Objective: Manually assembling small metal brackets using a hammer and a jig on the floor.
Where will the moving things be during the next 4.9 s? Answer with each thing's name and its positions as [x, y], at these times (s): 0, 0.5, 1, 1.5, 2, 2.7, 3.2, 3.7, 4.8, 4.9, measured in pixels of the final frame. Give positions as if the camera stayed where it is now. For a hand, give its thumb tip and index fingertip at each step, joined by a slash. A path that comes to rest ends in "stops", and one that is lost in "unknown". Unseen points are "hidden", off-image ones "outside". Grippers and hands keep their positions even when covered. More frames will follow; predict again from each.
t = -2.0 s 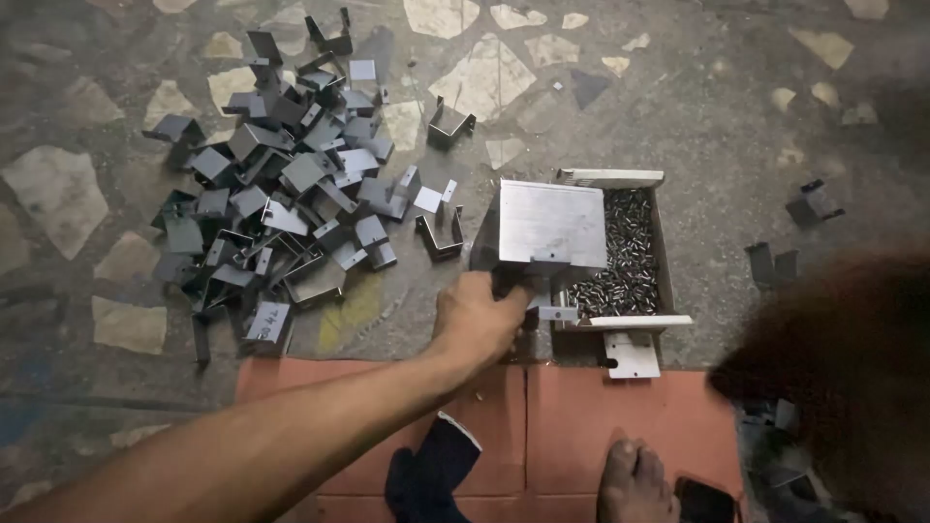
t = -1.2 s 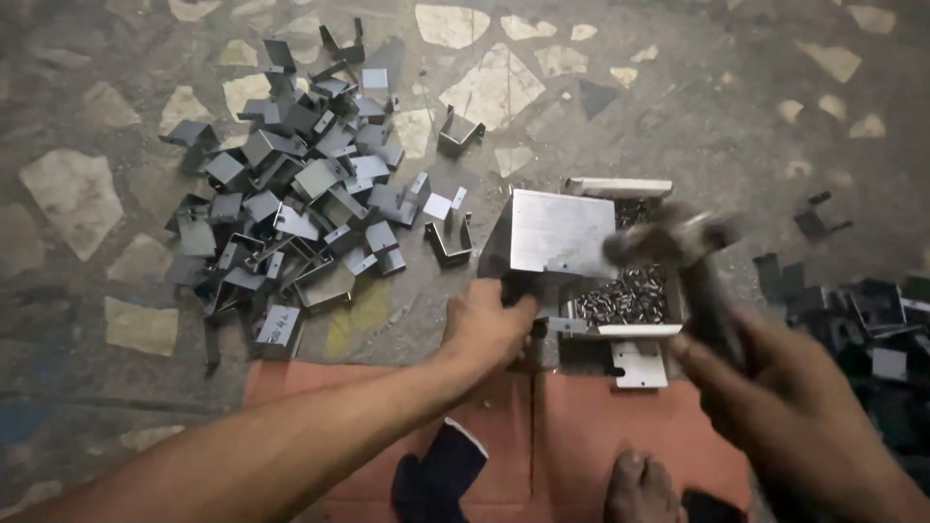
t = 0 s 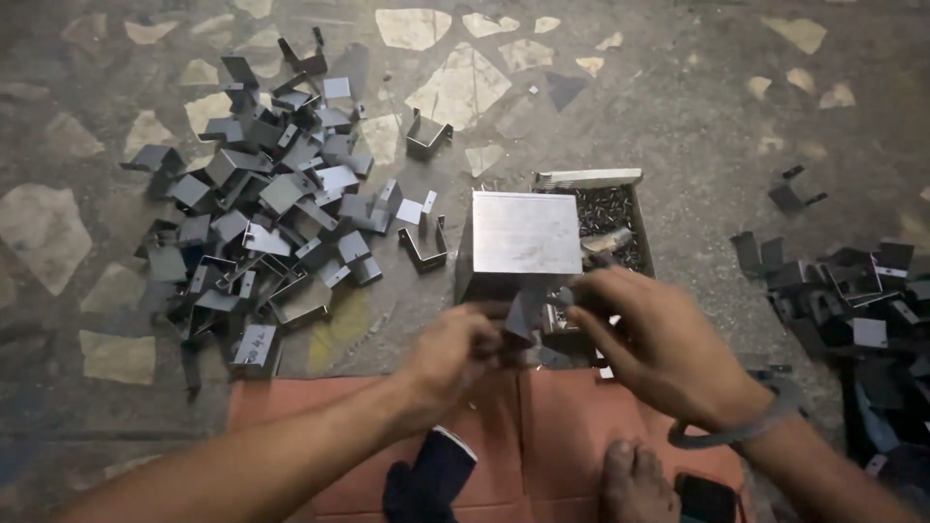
ball-peen hammer with dark handle: [618, 264] [618, 264] [618, 264] [618, 264] hidden hidden hidden hidden [635, 282] [639, 266]
grey U-shaped metal bracket: [529, 312] [528, 302] [525, 302] [520, 305] [519, 366] [519, 351] [533, 334] [532, 310] stops
small metal rivet: hidden hidden hidden hidden [595, 250] [529, 276] [539, 271] stops
left hand: [497, 354]/[505, 343] [505, 304]/[508, 323] [508, 299]/[513, 325] [508, 306]/[513, 327] [498, 359]/[511, 362] [517, 338]/[519, 349] [524, 325]/[538, 338] [524, 304]/[530, 326] [524, 300]/[509, 326] [525, 297]/[510, 317]
right hand: [576, 313]/[577, 293] [673, 238]/[673, 225] [564, 315]/[580, 320] [574, 305]/[577, 296] [629, 265]/[615, 241] [537, 292]/[537, 273] [560, 266]/[562, 234] [559, 288]/[556, 267] [632, 292]/[646, 278] [645, 266]/[648, 273]

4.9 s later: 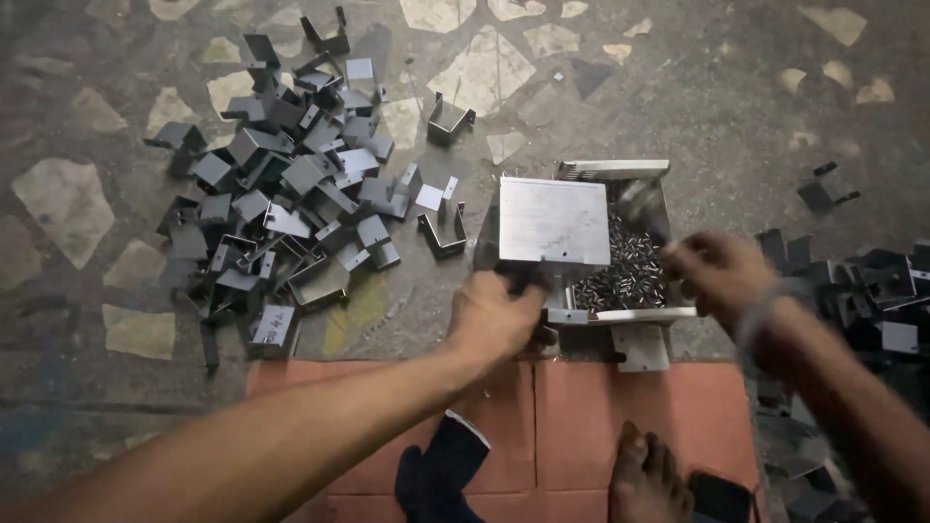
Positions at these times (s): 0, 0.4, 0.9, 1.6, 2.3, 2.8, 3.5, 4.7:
ball-peen hammer with dark handle: [671, 250] [707, 270] [682, 291] [663, 307] [638, 265] [678, 283] stops
grey U-shaped metal bracket: [558, 291] [553, 287] [547, 289] [541, 294] [515, 336] [274, 94] stops
small metal rivet: hidden hidden hidden hidden hidden hidden [615, 252] [554, 259]
left hand: [546, 279]/[528, 299] [539, 286]/[524, 304] [541, 282]/[528, 305] [538, 287]/[526, 309] [511, 333]/[519, 335] [420, 223]/[435, 240] [538, 341]/[537, 356] [542, 355]/[539, 363]
right hand: [670, 252]/[671, 260] [681, 301]/[693, 283] [625, 447]/[642, 432] [666, 355]/[673, 343] [631, 279]/[622, 246] [605, 308]/[589, 291] [633, 252]/[637, 245] [686, 235]/[693, 207]

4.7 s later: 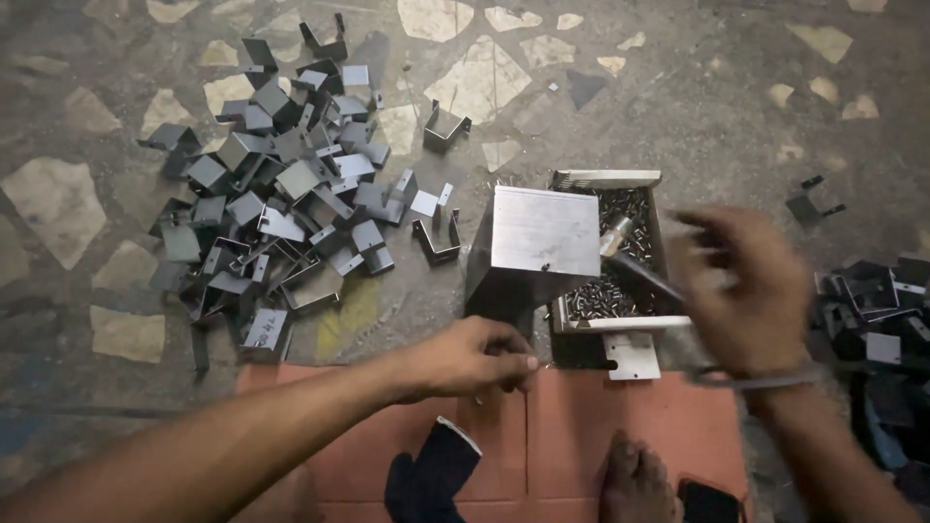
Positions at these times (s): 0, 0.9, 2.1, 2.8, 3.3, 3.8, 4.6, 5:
ball-peen hammer with dark handle: [654, 282] [654, 282] [654, 282] [654, 282] [654, 282] [654, 282] [749, 257] [650, 313]
grey U-shaped metal bracket: hidden [790, 339] [550, 323] [541, 299] [542, 298] [540, 302] stops
left hand: [535, 361]/[532, 369] [544, 373]/[540, 378] [528, 316]/[534, 319] [515, 292]/[524, 295] [519, 289]/[523, 295] [518, 301]/[510, 318] [533, 291]/[511, 318] [522, 296]/[507, 312]
right hand: [675, 244]/[682, 217] [762, 357]/[814, 350] [575, 328]/[583, 284] [556, 283]/[560, 252] [558, 279]/[560, 252] [597, 244]/[598, 244] [725, 270]/[718, 291] [663, 353]/[659, 345]

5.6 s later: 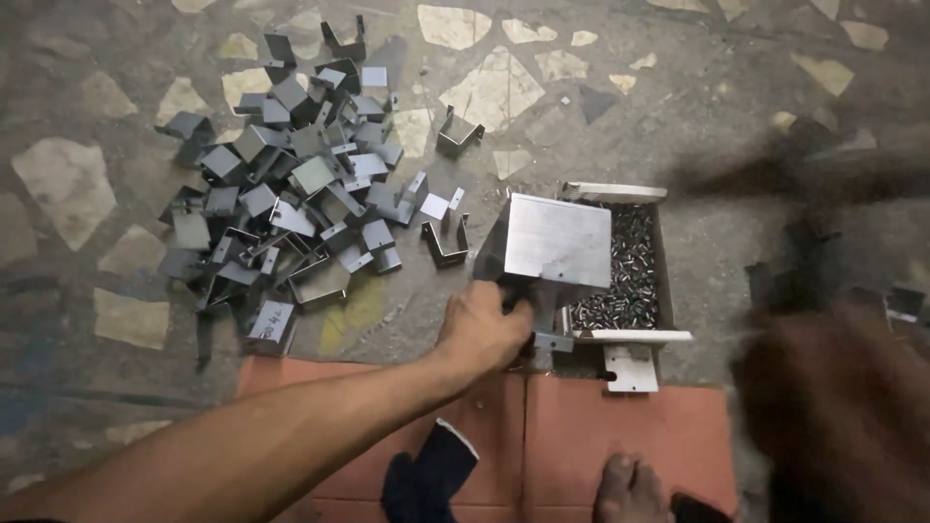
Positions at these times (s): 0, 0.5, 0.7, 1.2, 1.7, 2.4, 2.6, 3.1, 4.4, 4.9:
ball-peen hammer with dark handle: [806, 269] [670, 332] [715, 290] [663, 300] [735, 355] stops
grey U-shaped metal bracket: [551, 309] [553, 317] [556, 309] [549, 318] [532, 400] [543, 414] [542, 419] [514, 418] [559, 316] [558, 314]
small metal rivet: hidden hidden hidden hidden hidden [614, 252] [575, 271] [567, 277] stops
left hand: [532, 302]/[511, 312] [533, 303]/[517, 319] [531, 301]/[503, 310] [529, 316]/[535, 321] [516, 382]/[536, 366] [513, 412]/[540, 401] [498, 427]/[537, 415] [507, 416]/[528, 396] [555, 306]/[557, 325] [550, 307]/[552, 317]
right hand: [638, 477]/[654, 447] [652, 375]/[663, 359] [688, 325]/[697, 328] [604, 300]/[598, 274] [584, 321]/[584, 310] [651, 251]/[640, 238] [609, 285]/[594, 264] [585, 287]/[583, 275] stops

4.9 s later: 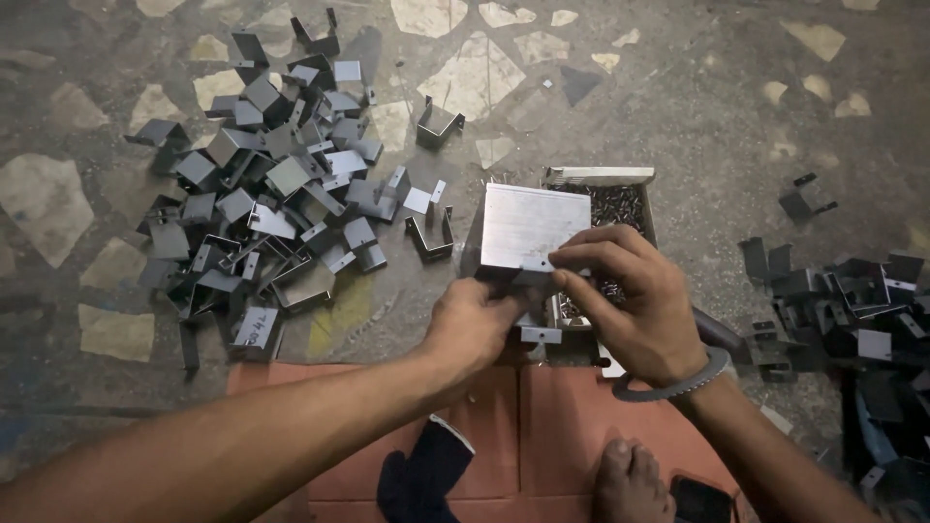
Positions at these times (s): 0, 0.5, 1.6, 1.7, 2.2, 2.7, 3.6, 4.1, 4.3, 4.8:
ball-peen hammer with dark handle: [709, 330] [637, 285] hidden hidden [677, 253] [620, 259] [666, 292] stops
grey U-shaped metal bracket: [536, 301] [535, 303] [536, 301] [532, 299] [536, 301] [420, 375] hidden hidden hidden hidden
small metal rivet: hidden hidden hidden hidden hidden hidden hidden [640, 186] [577, 235] [509, 269]
left hand: [529, 295]/[533, 305] [533, 293]/[522, 300] [528, 292]/[513, 308] [526, 289]/[518, 299] [530, 294]/[513, 289] [435, 357]/[431, 351] [497, 390]/[485, 399] [478, 378]/[470, 374] [459, 348]/[448, 335] [392, 275]/[379, 260]
right hand: [562, 278]/[559, 257] [614, 267]/[632, 247] [609, 459]/[621, 445] [603, 450]/[616, 441] [665, 283]/[694, 290] [616, 291]/[606, 266] [585, 298]/[579, 281] [647, 191]/[648, 195] [589, 234]/[588, 226] [527, 289]/[510, 268]

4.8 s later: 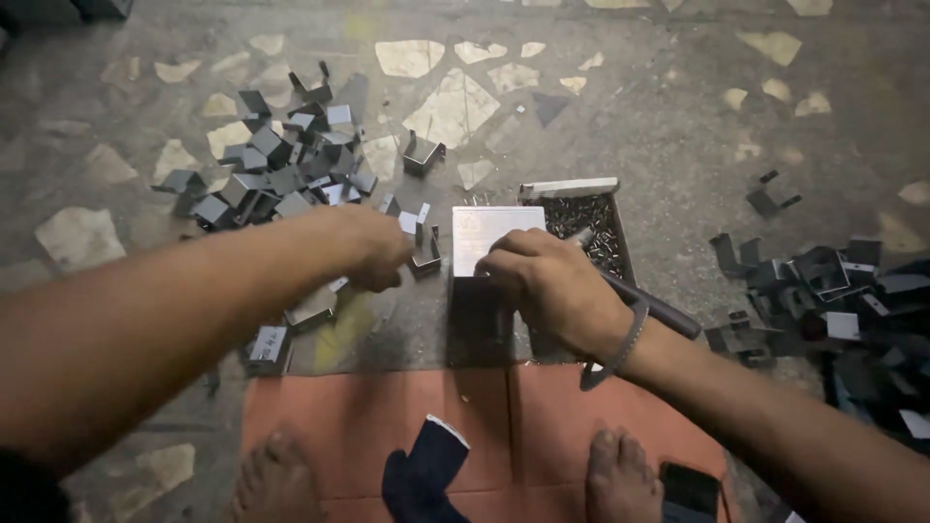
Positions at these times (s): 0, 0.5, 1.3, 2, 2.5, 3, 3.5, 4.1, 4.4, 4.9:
grey U-shaped metal bracket: hidden hidden hidden [733, 251] [495, 343] [505, 318] [503, 297] [501, 297] [502, 298] [509, 303]
left hand: [388, 288]/[376, 275] [421, 332]/[423, 324] [394, 354]/[404, 355] [477, 394]/[459, 395] [520, 343]/[538, 355] [513, 337]/[491, 323] [489, 298]/[501, 309] [486, 300]/[501, 309] [484, 303]/[498, 311] [492, 301]/[497, 322]
right hand: [501, 288]/[485, 270] [496, 278]/[488, 250] [725, 345]/[757, 327] [674, 359]/[683, 341] [514, 326]/[500, 328] [512, 324]/[514, 299] [513, 271]/[512, 252] [508, 272]/[507, 250] [506, 272]/[507, 253] [573, 212]/[577, 218]

